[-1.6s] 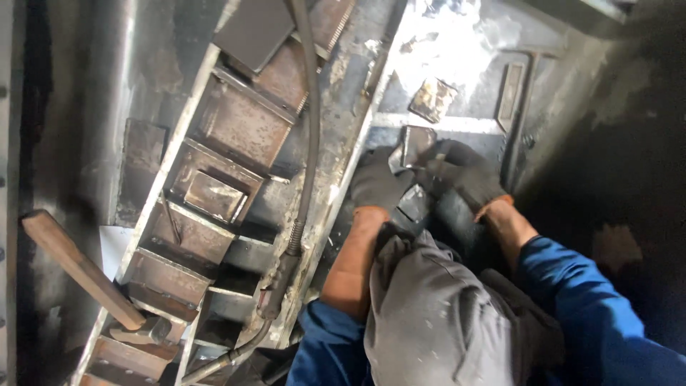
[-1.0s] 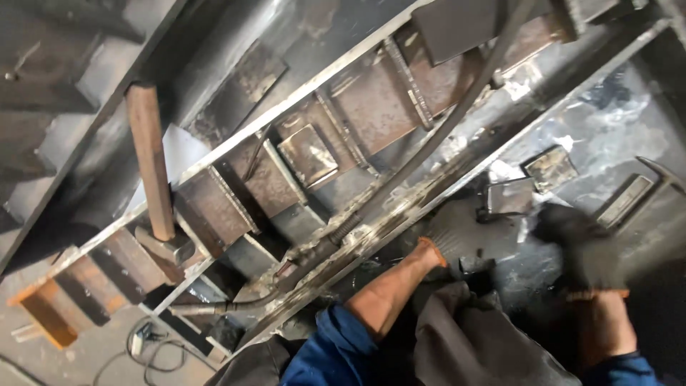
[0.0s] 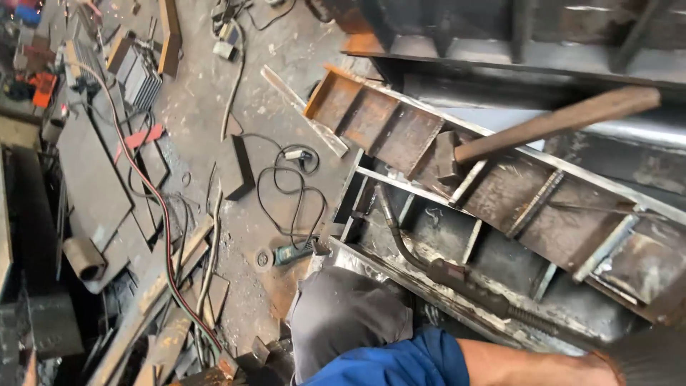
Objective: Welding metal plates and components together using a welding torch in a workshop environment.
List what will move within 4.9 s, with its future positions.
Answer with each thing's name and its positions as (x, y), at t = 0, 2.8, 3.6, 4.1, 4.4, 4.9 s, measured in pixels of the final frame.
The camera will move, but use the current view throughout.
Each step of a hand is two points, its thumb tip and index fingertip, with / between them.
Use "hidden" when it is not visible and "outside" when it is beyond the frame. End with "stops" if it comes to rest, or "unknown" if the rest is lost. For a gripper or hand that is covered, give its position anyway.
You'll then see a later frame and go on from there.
welding torch: (461, 281) (461, 281) (461, 281) (413, 233) (400, 241) (450, 219)
small square steel plate: hidden (393, 257) (382, 252) (340, 223) (347, 216) (359, 218)
left hand: (518, 194)/(504, 161) (383, 255)/(387, 260) (378, 264)/(379, 246) (343, 226)/(342, 222) (344, 221)/(343, 217) (361, 221)/(355, 220)

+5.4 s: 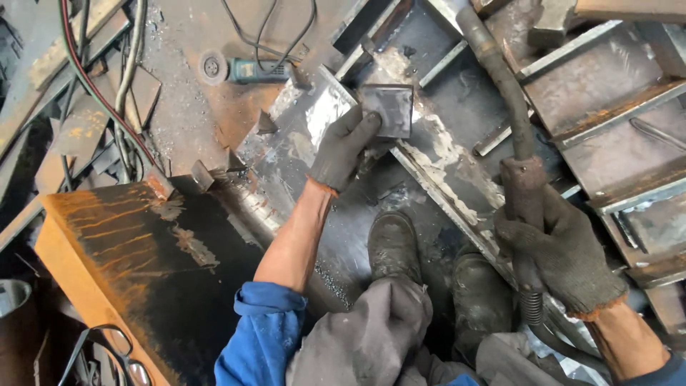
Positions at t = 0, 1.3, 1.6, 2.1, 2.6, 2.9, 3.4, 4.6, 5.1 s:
welding torch: (523, 193) (517, 195) (508, 196) (509, 196) (506, 200) (504, 211) (507, 217) (490, 211) (495, 203)
small square steel plate: (386, 110) (400, 109) (402, 111) (402, 113) (403, 113) (402, 113) (401, 114) (398, 118) (400, 112)
left hand: (372, 118)/(385, 109) (397, 121)/(397, 97) (408, 121)/(406, 102) (407, 115)/(400, 106) (409, 114)/(395, 110) (403, 116)/(394, 108) (404, 118)/(393, 108) (393, 112)/(401, 107) (395, 118)/(389, 106)
right hand: (500, 226)/(503, 194) (497, 229)/(500, 185) (492, 232)/(491, 200) (492, 234)/(490, 191) (483, 237)/(484, 197) (486, 248)/(482, 211) (490, 253)/(481, 217) (473, 240)/(473, 220) (479, 230)/(491, 224)

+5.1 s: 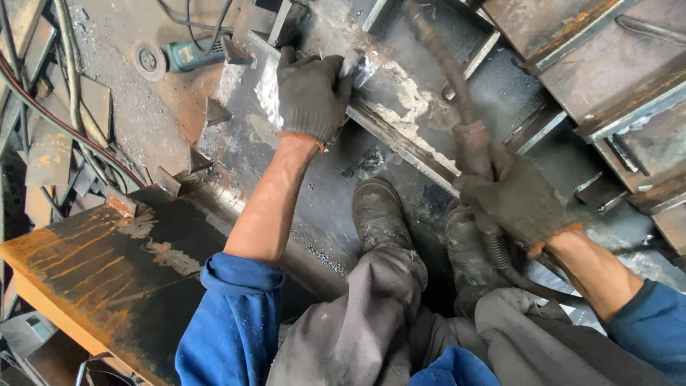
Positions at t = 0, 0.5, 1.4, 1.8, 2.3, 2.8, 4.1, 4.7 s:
welding torch: (474, 150) (491, 145) (483, 166) (484, 163) (477, 166) (480, 168) (481, 174) (488, 174)
small square steel plate: (353, 68) (350, 73) (349, 64) (357, 53) (352, 50) (354, 55) (345, 56) (321, 63)
left hand: (349, 76)/(339, 64) (348, 83)/(337, 82) (332, 52)/(327, 58) (347, 61)/(338, 56) (334, 55)/(332, 58) (340, 57)/(337, 57) (325, 62)/(339, 42) (301, 34)/(343, 22)
right hand: (460, 184)/(474, 174) (466, 172)/(473, 142) (465, 195)/(468, 180) (467, 191)/(467, 174) (461, 193)/(465, 183) (466, 197)/(465, 184) (466, 202)/(465, 180) (472, 202)/(470, 178)

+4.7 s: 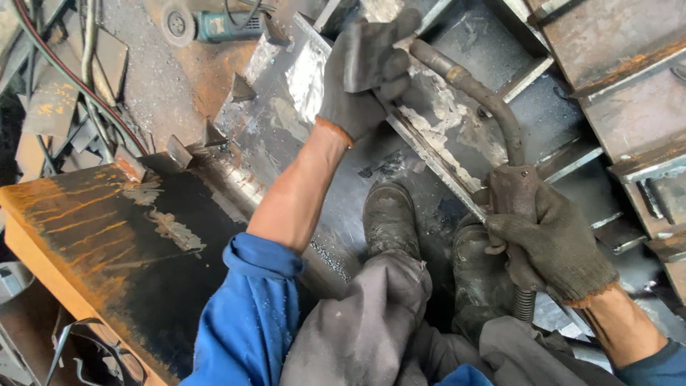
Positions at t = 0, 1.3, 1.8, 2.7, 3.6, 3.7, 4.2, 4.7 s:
welding torch: (514, 195) (518, 192) (517, 192) (519, 183) (505, 187) stops
small square steel plate: (368, 56) (388, 33) (390, 38) (400, 66) (394, 62) (393, 55) (384, 69) (384, 69)
left hand: (353, 23)/(398, 18) (361, 34)/(376, 28) (365, 41)/(378, 31) (401, 62)/(383, 56) (380, 63)/(373, 59) (380, 66)/(373, 60) (367, 61)/(364, 46) (342, 48)/(346, 32)

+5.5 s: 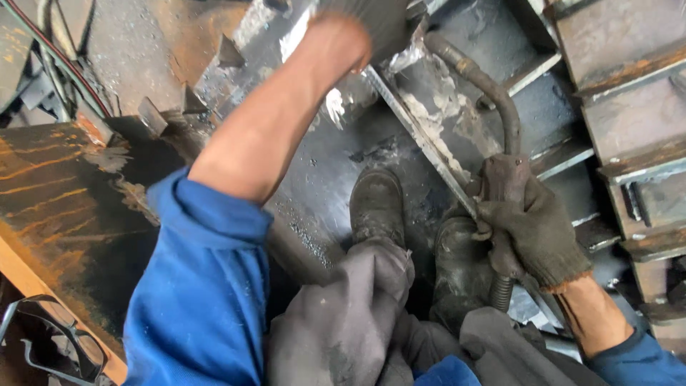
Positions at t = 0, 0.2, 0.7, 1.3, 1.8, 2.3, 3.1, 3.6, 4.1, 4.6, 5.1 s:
small square steel plate: (412, 27) (406, 27) (399, 34) (405, 37) (409, 39) (403, 44) (406, 40) (397, 44) (400, 46) (421, 37) (417, 48)
left hand: (350, 89)/(354, 83) (372, 282)/(376, 268) (392, 185)/(396, 169) (393, 81)/(395, 69) (395, 46)/(388, 37) (359, 33)/(346, 46) (399, 35)/(387, 33) (395, 40)/(393, 46) (395, 46)/(393, 45) (397, 32)/(393, 26) (406, 32)/(394, 32)

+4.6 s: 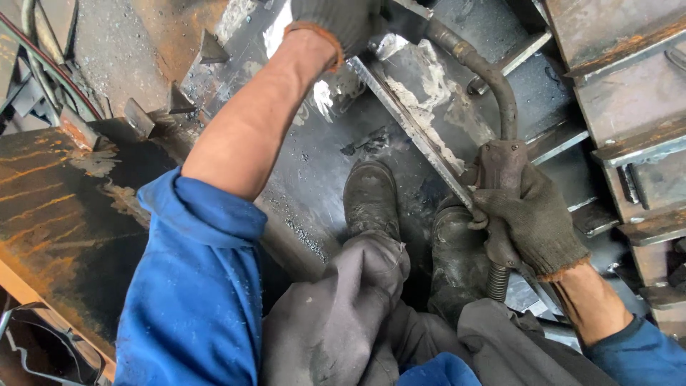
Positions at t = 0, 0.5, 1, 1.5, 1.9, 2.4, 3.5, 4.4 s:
small square steel plate: (405, 19) (402, 32) (405, 42) (396, 23) (401, 33) (391, 38) (395, 29) (392, 24)
left hand: (378, 15)/(375, 10) (389, 15)/(377, 16) (409, 22)/(393, 21) (381, 33)/(373, 24) (384, 24)/(373, 37) (385, 22)/(371, 28) (357, 12)/(360, 11) (385, 38)/(371, 32)

